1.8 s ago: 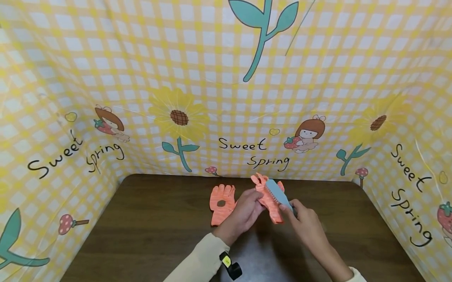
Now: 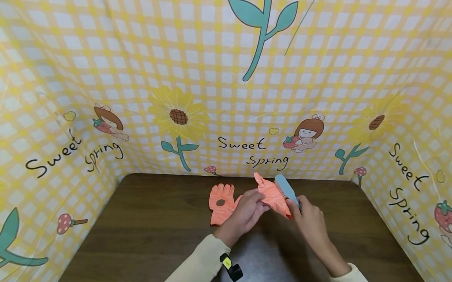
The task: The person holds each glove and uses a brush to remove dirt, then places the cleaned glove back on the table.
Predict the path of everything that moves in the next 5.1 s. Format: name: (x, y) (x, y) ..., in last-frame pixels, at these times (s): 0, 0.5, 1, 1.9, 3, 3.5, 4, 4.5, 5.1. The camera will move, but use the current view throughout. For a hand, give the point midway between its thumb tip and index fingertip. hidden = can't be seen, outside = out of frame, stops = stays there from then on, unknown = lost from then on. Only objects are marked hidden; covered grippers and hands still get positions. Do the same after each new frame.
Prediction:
light blue brush: (289, 193) (276, 193) (282, 192) (294, 184) (288, 187) (295, 188) (304, 193) stops
left hand: (259, 188) (258, 185) (258, 186) (262, 192) (258, 192) (262, 193) (265, 195) (264, 200) (263, 195)
right hand: (283, 200) (271, 203) (276, 200) (280, 194) (280, 205) (280, 204) (285, 209) stops

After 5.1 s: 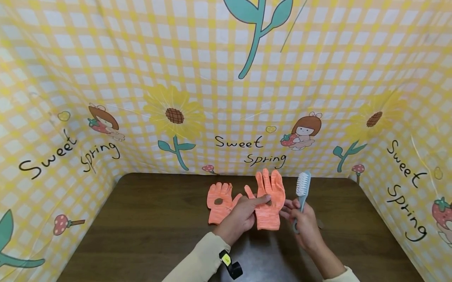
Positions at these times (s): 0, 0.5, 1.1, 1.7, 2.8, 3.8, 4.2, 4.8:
light blue brush: (302, 193) (302, 196) (286, 200) (283, 202) (288, 201) (284, 203) (289, 201) (299, 198)

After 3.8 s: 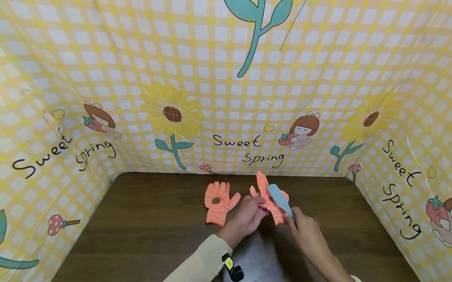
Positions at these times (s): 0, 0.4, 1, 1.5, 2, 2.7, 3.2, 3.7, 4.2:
light blue brush: (282, 202) (286, 200) (296, 198) (287, 201) (294, 200) (283, 201) (291, 200) (298, 194) (282, 200)
right hand: (278, 213) (283, 210) (290, 208) (283, 211) (290, 211) (281, 212) (286, 210) (291, 206) (281, 212)

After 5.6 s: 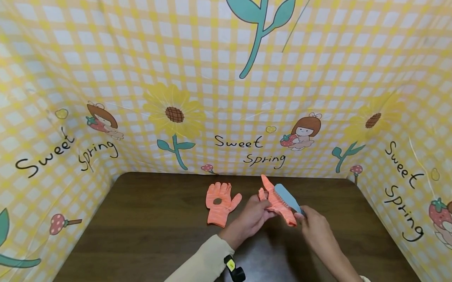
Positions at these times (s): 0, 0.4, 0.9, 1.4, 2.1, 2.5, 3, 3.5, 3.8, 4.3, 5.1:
light blue brush: (290, 201) (300, 196) (290, 201) (306, 196) (291, 201) (307, 197) (287, 203) (296, 200) (301, 195) (289, 199) (305, 199)
orange knit glove: (278, 203) (276, 200) (278, 202) (278, 200) (279, 203) (279, 201) (279, 202) (279, 202) (278, 201) (277, 201) (271, 195)
right hand: (288, 212) (295, 210) (289, 213) (299, 210) (289, 213) (300, 212) (286, 214) (293, 212) (295, 208) (290, 211) (302, 212)

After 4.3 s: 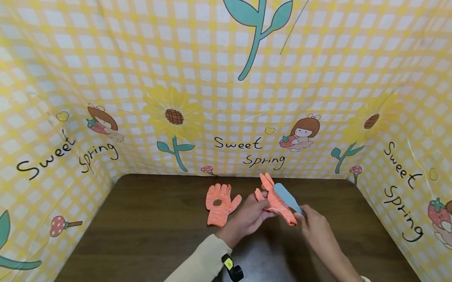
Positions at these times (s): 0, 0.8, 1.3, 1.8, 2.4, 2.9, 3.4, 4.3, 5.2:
light blue brush: (289, 200) (305, 200) (309, 203) (308, 204) (303, 204) (306, 206) (304, 207) (308, 205) (300, 199)
orange knit glove: (276, 201) (273, 195) (271, 196) (269, 197) (265, 191) stops
orange knit glove: (220, 204) (220, 204) (220, 204) (220, 204) (223, 204) (225, 204) (225, 204) (227, 202) (250, 196)
left hand: (265, 193) (256, 191) (255, 192) (250, 185) (206, 193) (209, 198) (211, 199) (216, 196) (241, 183)
right hand: (289, 212) (302, 213) (306, 215) (305, 216) (301, 217) (303, 219) (302, 220) (304, 217) (297, 211)

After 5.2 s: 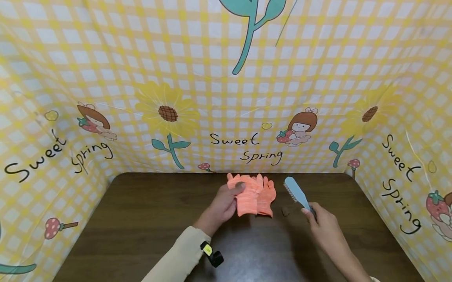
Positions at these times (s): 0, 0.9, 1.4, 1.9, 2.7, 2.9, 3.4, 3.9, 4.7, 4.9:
light blue brush: (298, 195) (300, 193) (296, 197) (303, 195) (296, 196) (299, 196) (303, 196) (311, 191) (305, 195) (312, 192)
orange knit glove: (246, 194) (285, 197) (289, 200) stops
left hand: (238, 180) (268, 190) (279, 190) (272, 192) (274, 191) (272, 192) (274, 194) stops
right hand: (295, 207) (297, 206) (295, 209) (301, 206) (295, 207) (298, 205) (303, 205) (305, 207) (302, 209) (306, 207)

